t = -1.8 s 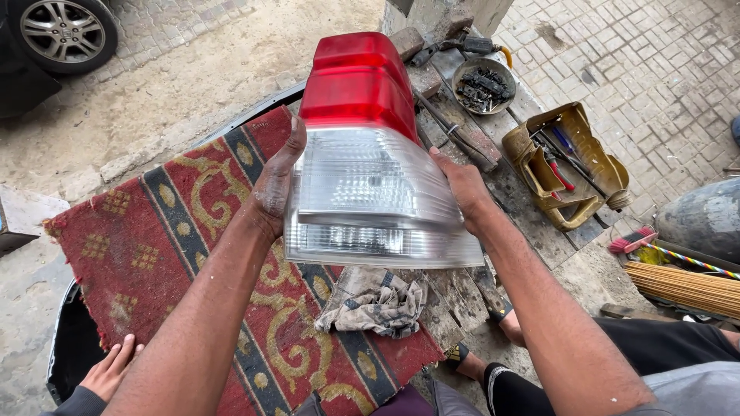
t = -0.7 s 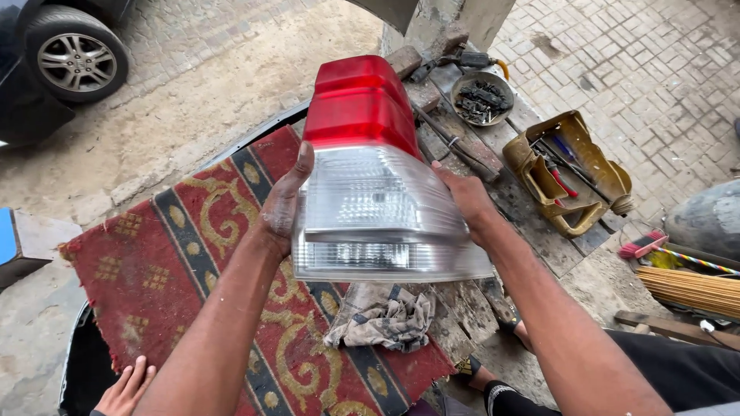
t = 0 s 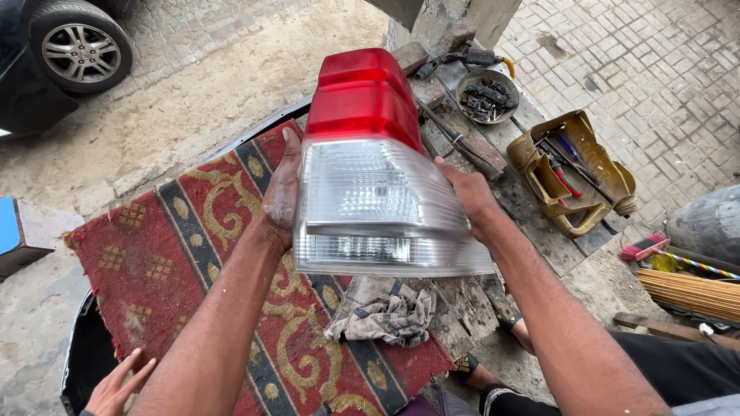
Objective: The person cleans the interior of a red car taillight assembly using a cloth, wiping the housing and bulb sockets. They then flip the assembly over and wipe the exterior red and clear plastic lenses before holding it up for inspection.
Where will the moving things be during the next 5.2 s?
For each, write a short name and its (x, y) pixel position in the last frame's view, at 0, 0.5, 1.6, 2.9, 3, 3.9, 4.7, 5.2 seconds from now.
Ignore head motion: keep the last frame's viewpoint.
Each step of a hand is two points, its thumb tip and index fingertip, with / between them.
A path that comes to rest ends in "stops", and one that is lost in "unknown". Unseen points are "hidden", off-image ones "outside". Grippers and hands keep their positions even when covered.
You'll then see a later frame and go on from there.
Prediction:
red and clear car taillight assembly: (377, 171) (374, 174) (373, 187) (332, 233) (326, 243) (277, 305) (261, 271) (248, 275)
left hand: (290, 112)/(360, 133) (330, 143)/(350, 158) (317, 148)/(347, 164) (263, 238)/(289, 244) (256, 247)/(287, 252) (233, 302)/(259, 285) (185, 298)/(207, 274) (127, 321)/(180, 280)
right hand: (435, 164)/(434, 191) (431, 166)/(432, 192) (430, 175)/(434, 204) (395, 197)/(401, 215) (389, 201)/(397, 218) (296, 295)/(297, 254) (375, 236)/(368, 224) (394, 226)/(401, 256)

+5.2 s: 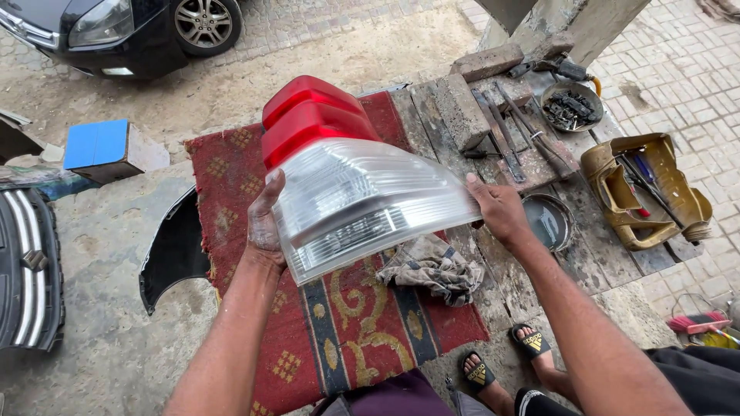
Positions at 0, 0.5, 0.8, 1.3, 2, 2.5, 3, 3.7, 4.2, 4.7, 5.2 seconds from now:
red and clear car taillight assembly: (349, 179) (367, 193) (364, 194) (379, 201) (369, 215) (370, 201) (385, 188) (385, 186) (385, 187) (391, 191) (400, 206)
left hand: (281, 163)/(311, 156) (298, 198)/(320, 187) (302, 179)/(325, 179) (413, 204)/(407, 165) (266, 201)/(305, 214) (295, 177)/(339, 185) (350, 163)/(368, 195) (348, 159)/(358, 186) (346, 163)/(356, 187) (349, 169)/(361, 183) (348, 210)/(364, 215)
right hand: (471, 182)/(468, 213) (421, 161)/(421, 187) (420, 170)/(420, 197) (418, 171)/(423, 198) (415, 182)/(423, 212) (431, 181)/(426, 203) (429, 191)/(432, 212) (438, 184)/(442, 206) (438, 185)/(443, 208) (442, 189)/(447, 211) (451, 198)/(456, 216)

